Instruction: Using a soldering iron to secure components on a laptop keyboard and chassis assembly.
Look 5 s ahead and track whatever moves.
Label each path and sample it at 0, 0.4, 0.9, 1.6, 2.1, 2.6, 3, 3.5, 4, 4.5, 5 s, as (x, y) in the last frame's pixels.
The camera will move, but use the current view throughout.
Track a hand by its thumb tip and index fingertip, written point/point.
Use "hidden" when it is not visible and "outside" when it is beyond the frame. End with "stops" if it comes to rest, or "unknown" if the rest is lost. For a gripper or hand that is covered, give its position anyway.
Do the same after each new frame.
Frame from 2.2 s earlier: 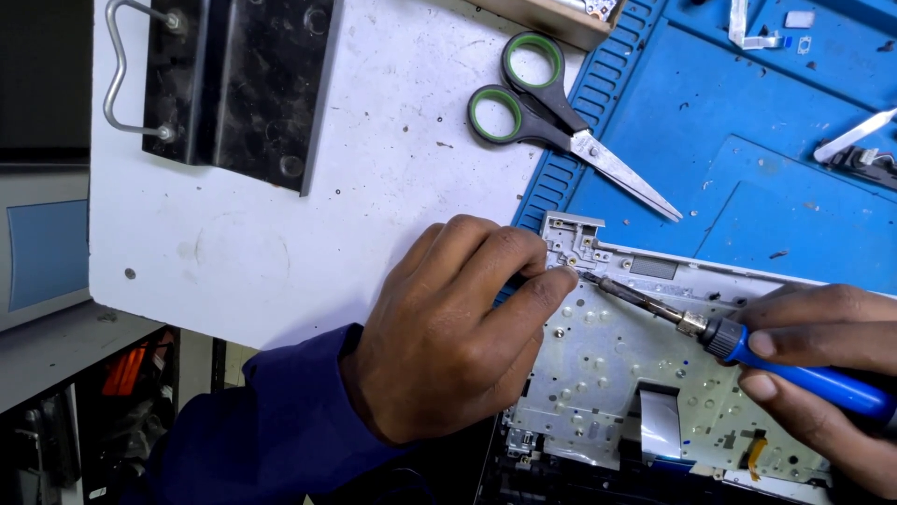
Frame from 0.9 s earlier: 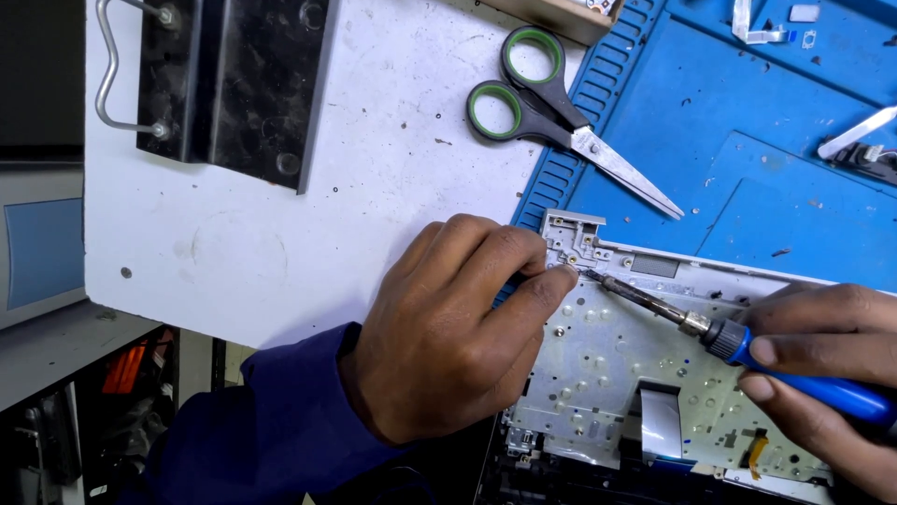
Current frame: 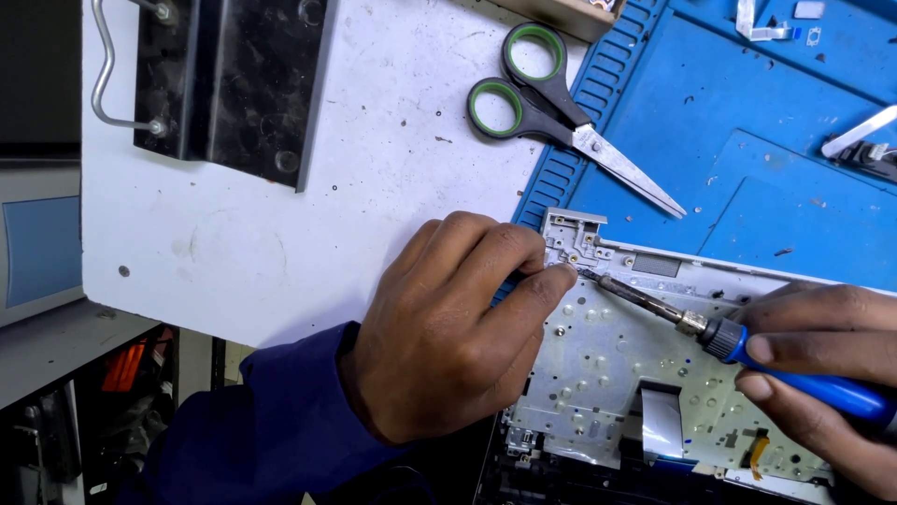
blue soldering iron: (734, 344) (737, 345) (737, 344) (737, 344) (793, 346) (796, 329) (797, 329) (798, 330) (802, 333) (810, 340) (781, 339)
left hand: (544, 279)/(567, 269) (546, 280)/(572, 269) (541, 278)/(570, 269) (538, 276)/(570, 269) (599, 352)/(580, 349) (604, 417)/(616, 342) (598, 394)/(614, 332) (597, 391)/(616, 331) (598, 392)/(616, 332) stops
right hand: (756, 382)/(742, 342) (755, 383)/(745, 342) (756, 380)/(747, 345) (758, 384)/(748, 343) (795, 382)/(796, 336) (827, 347)/(819, 305) (827, 349)/(813, 308) (823, 349)/(816, 311) (816, 357)/(806, 332) (816, 374)/(829, 335) (790, 365)/(789, 341)

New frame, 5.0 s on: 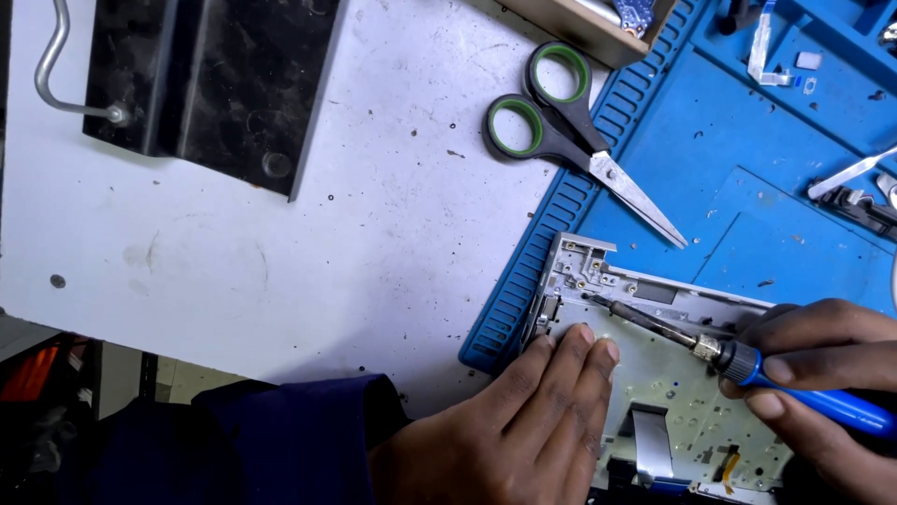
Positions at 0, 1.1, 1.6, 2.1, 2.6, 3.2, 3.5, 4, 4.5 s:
right hand: (758, 392)/(759, 370) (741, 402)/(742, 375) (754, 399)/(762, 373) (744, 400)/(749, 376) (749, 383)/(741, 380) (742, 404)/(739, 384) (756, 405)/(765, 381) (751, 403)/(761, 376) (745, 400)/(748, 377)

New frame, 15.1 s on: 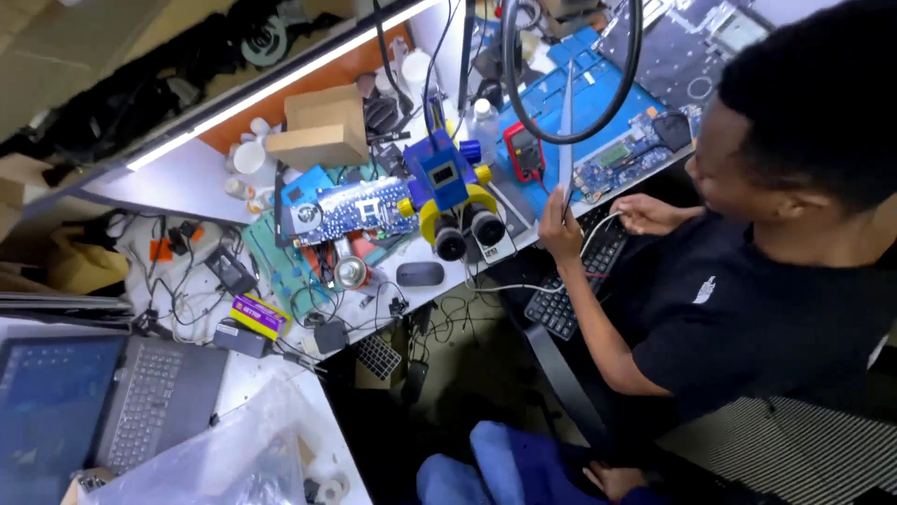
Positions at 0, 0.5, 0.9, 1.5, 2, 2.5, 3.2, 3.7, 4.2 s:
thin laptop screen panel: (566, 140) (566, 140) (566, 140) (566, 140) (566, 140) (597, 165) (602, 162) (600, 165) (592, 168)
right hand: (611, 416)/(611, 402) (582, 473)/(574, 468) (573, 361)/(566, 352) (567, 275)/(565, 276) (562, 286)/(558, 290) (580, 266)/(580, 265) (605, 198)/(609, 194) (603, 200)/(605, 197) (595, 204)/(598, 199)

